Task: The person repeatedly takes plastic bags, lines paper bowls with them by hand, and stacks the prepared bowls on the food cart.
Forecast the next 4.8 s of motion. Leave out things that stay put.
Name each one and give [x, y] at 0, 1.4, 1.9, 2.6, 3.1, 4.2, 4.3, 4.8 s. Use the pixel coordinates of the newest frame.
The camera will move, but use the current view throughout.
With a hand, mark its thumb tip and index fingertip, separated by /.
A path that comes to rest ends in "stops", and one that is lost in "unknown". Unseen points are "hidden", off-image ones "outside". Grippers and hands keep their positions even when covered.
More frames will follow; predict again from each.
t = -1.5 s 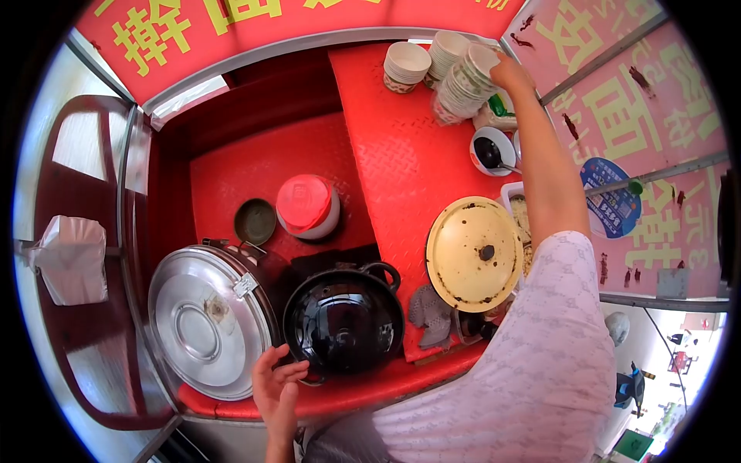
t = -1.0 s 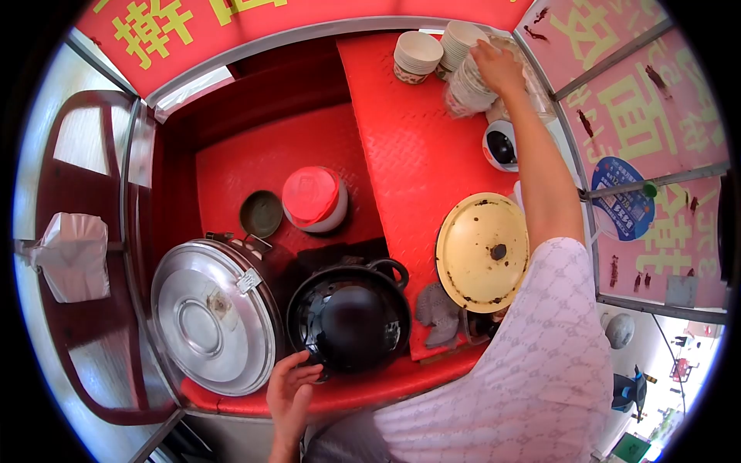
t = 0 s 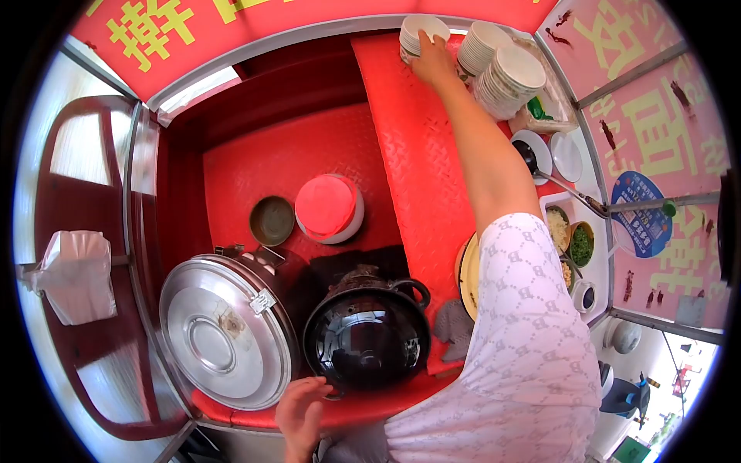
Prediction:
stack of white paper bowls: [478, 49] [478, 49] [478, 49] [445, 124] [380, 146] [313, 197] stops
tall stack of patterned paper bowls: [509, 82] [510, 87] [491, 57] [486, 53] stops
white paper bowl with green print: hidden hidden hidden hidden hidden [312, 178] [312, 178] [246, 346]
left hand: [320, 403]/[316, 385] [333, 405]/[331, 389] [332, 398]/[331, 383] [334, 404]/[333, 388] [318, 422]/[312, 410] [99, 322]/[93, 304] [94, 317]/[86, 299] [94, 316]/[92, 311]
right hand: [413, 55]/[422, 30] [497, 107]/[507, 91] [492, 77]/[500, 72] [466, 90]/[473, 66] [431, 149]/[407, 125] [331, 167]/[349, 164] [331, 166]/[348, 163] [250, 345]/[272, 340]

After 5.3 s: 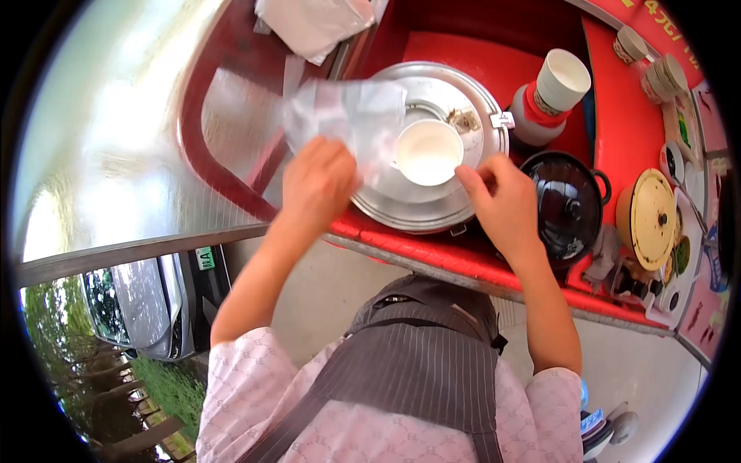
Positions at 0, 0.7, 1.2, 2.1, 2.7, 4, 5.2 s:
white paper bowl with green print: [428, 153] [428, 153] [428, 153] [428, 153] [423, 144] [363, 175] [439, 224]
clear plastic bag: [344, 122] [385, 214] [377, 211] [363, 209] [424, 142] [384, 186] [439, 223]
left hand: [358, 175]/[343, 177] [346, 244]/[359, 232] [339, 204]/[356, 206] [311, 200]/[331, 171] [381, 143]/[394, 115] [314, 181]/[359, 167] [403, 224]/[420, 193]
right hand: [457, 173]/[481, 183] [413, 261]/[415, 257] [385, 257]/[394, 272] [380, 261]/[351, 233] [434, 134]/[441, 99] [401, 215]/[406, 199] [435, 266]/[431, 244]

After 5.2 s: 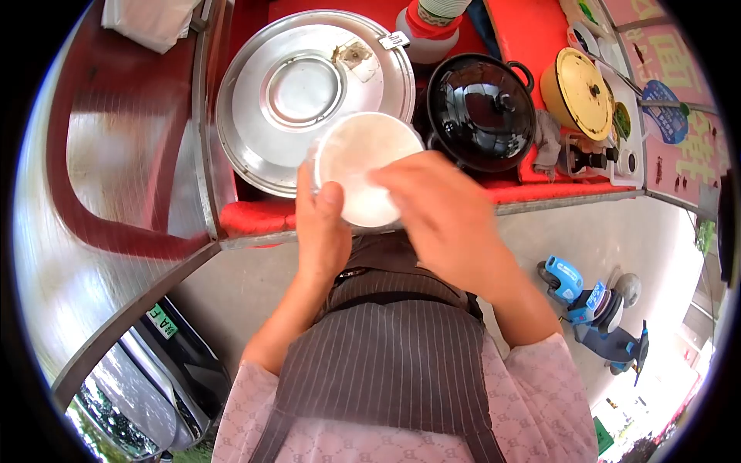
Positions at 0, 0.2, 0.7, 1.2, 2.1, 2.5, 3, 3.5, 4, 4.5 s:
white paper bowl with green print: [367, 168] [398, 131] outside [539, 15] stops
white paper bowl with green print: hidden hidden hidden hidden outside [382, 15] [310, 88] stops
clear plastic bag: [367, 168] [396, 130] outside [539, 15] stops
clear plastic bag: hidden hidden hidden outside [150, 1] [162, 21] [276, 196] [272, 178] [286, 220] [301, 230]
left hand: [325, 182]/[331, 143] [361, 147]/[362, 108] [320, 41]/[323, 33] [165, 22]/[159, 5] [140, 43]/[136, 35] [190, 62]/[179, 65] [223, 217]/[241, 204] [253, 226]/[266, 212] [237, 210]/[252, 214] [263, 237]/[269, 200]
right hand: [388, 215]/[371, 190] [447, 146]/[457, 110] [549, 8]/outside outside outside outside/[432, 17] [341, 142]/[341, 110] [317, 211]/[320, 209] [311, 207]/[331, 216] [342, 224]/[359, 227]

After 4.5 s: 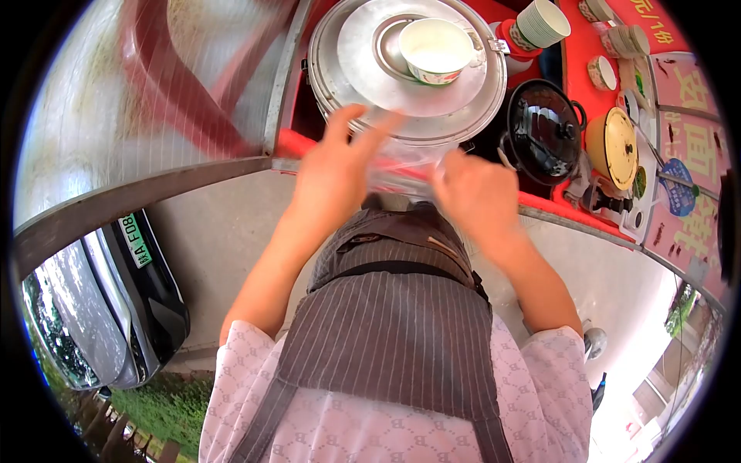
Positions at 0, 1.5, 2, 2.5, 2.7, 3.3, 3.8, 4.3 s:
white paper bowl with green print: [435, 51] [454, 51] [467, 67] [420, 76] [481, 156] [537, 141] [577, 110] [626, 68]
clear plastic bag: [399, 166] [447, 54] [464, 69] [433, 93] [484, 159] [532, 142] [573, 110] [627, 68]
left hand: [354, 159]/[384, 123] [416, 71]/[429, 45] [392, 79]/[402, 69] [360, 71]/[416, 59] [441, 111]/[472, 116] [544, 163]/[506, 124] [583, 110]/[550, 85] [607, 110]/[563, 70]
right hand: [436, 175]/[456, 182] [463, 64]/[465, 51] [471, 77]/[464, 70] [477, 135]/[474, 102] [486, 138]/[490, 120] [522, 152]/[520, 139] [594, 124]/[589, 111] [629, 81]/[634, 70]

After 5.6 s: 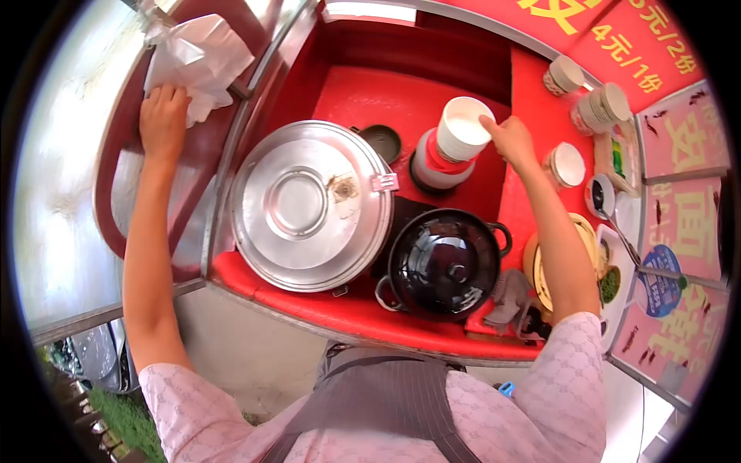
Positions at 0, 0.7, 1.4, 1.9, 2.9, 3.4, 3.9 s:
white paper bowl with green print: [468, 122] [475, 109] [291, 218] stops
clear plastic bag: [195, 69] [347, 304] [258, 298] [247, 305] [263, 312] [249, 281] [285, 217]
left hand: [184, 99]/[184, 91] [333, 325]/[336, 320] [209, 283]/[238, 280] [234, 289]/[242, 281] [243, 290]/[242, 273] [216, 264]/[237, 243] [255, 206]/[266, 179]
right hand: [481, 121]/[499, 143] [500, 118]/[502, 127] [301, 314]/[306, 315] [264, 332]/[268, 326] [258, 344]/[271, 348] [291, 317]/[265, 291] [301, 206]/[296, 175]

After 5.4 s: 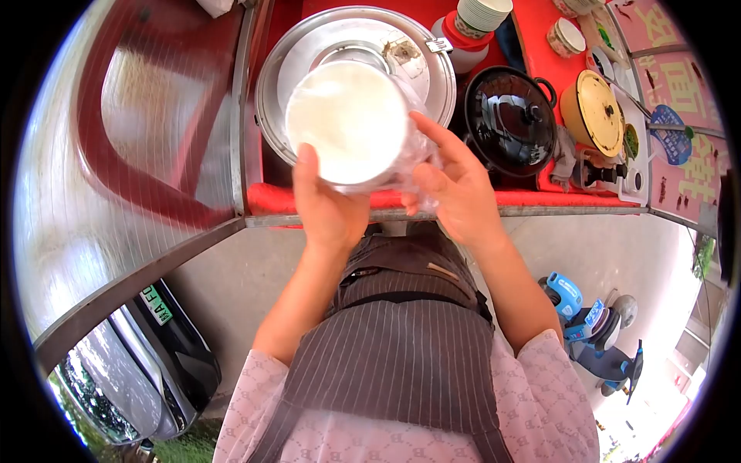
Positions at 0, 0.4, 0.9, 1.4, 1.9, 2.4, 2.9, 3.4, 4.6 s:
white paper bowl with green print: [346, 124] [421, 211] [450, 170] [469, 124] [589, 35] [562, 41] [567, 38] stops
white paper bowl with green print: hidden hidden hidden hidden hidden hidden hidden outside [371, 69]
clear plastic bag: [361, 130] [432, 212] [443, 169] [463, 128] [584, 35] [561, 42] [566, 39] [572, 37] [572, 37]
clear plastic bag: hidden hidden hidden hidden hidden hidden outside outside [383, 159]
left hand: [297, 144]/[336, 112] [369, 160]/[425, 162] [448, 180]/[424, 164] [459, 107]/[458, 93] [543, 103]/[490, 68] [422, 59]/[420, 46] outside outside [306, 145]/[346, 131]
right hand: [417, 167]/[409, 126] [432, 170]/[429, 141] [437, 194]/[436, 185] [531, 128]/[525, 112] [610, 46]/[610, 31] [583, 38]/[581, 26] [558, 2]/[562, 8] outside/[516, 15] [427, 172]/[421, 169]

